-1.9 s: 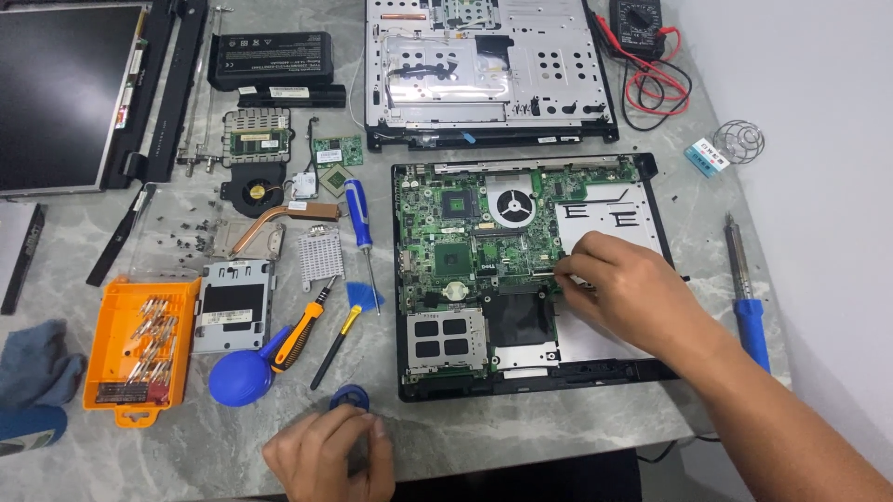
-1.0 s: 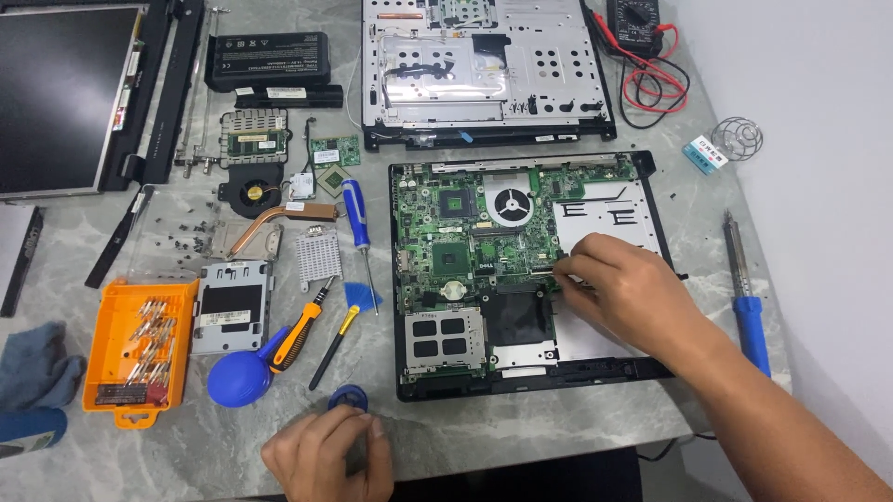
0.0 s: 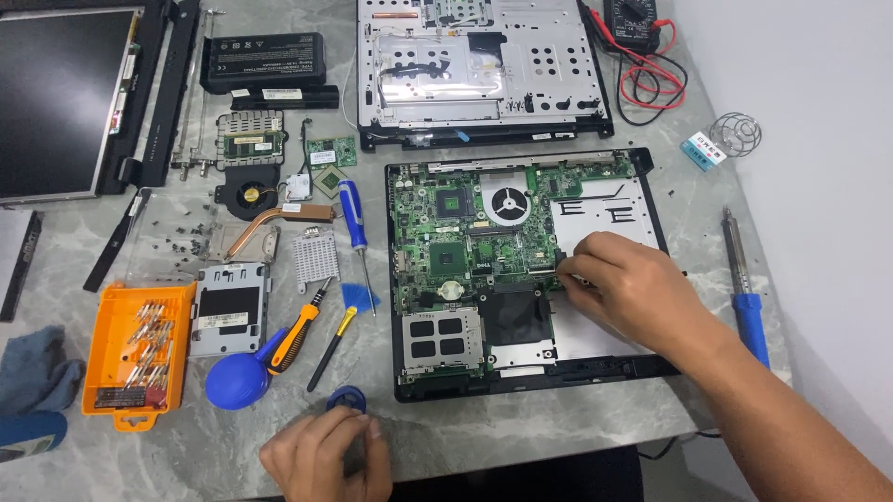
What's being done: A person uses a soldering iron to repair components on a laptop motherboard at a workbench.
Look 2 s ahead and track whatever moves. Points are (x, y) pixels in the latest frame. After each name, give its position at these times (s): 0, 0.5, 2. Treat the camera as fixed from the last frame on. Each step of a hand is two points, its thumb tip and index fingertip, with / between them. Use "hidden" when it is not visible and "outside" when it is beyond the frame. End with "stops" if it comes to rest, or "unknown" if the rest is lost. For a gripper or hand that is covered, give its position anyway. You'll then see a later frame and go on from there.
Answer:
blue soldering iron: (746, 297) (746, 297) (777, 326)
thin metal tweezers: (611, 272) (615, 271) (666, 203)
left hand: (370, 421)/(363, 417) (371, 420)/(364, 417) (395, 435)/(382, 419)
right hand: (568, 274)/(566, 273) (570, 273)/(572, 267) (753, 341)/(787, 337)

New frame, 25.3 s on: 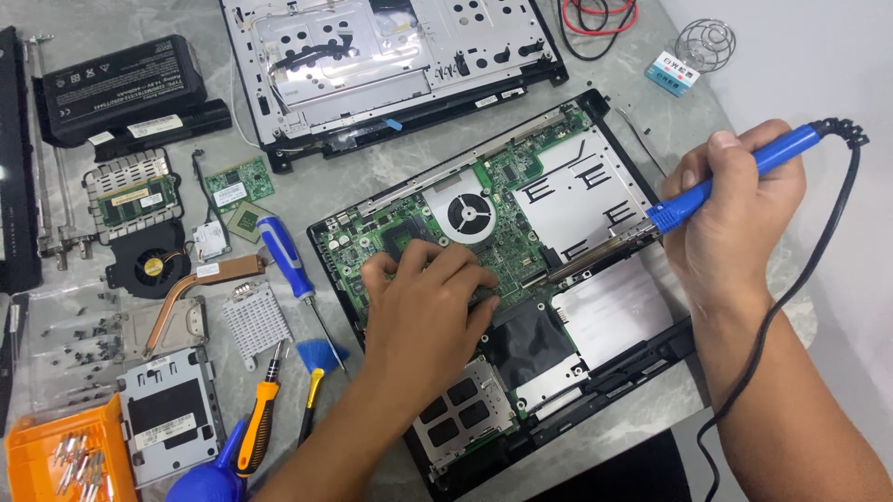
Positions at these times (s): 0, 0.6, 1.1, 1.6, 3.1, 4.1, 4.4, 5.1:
blue soldering iron: (670, 215) (671, 215) (676, 212) (676, 212) (670, 214) (688, 211) (688, 212) (708, 219)
left hand: (491, 301)/(487, 286) (490, 301)/(487, 285) (491, 300)/(488, 285) (492, 301)/(488, 285) (491, 302)/(487, 285) (334, 432)/(344, 403) outside/(320, 472) (433, 487)/(437, 460)
right hand: (719, 136)/(737, 162) (716, 136)/(734, 163) (725, 136)/(744, 161) (726, 135)/(746, 159) (717, 136)/(735, 160) (745, 136)/(760, 167) (754, 137)/(764, 165) (782, 142)/(787, 181)

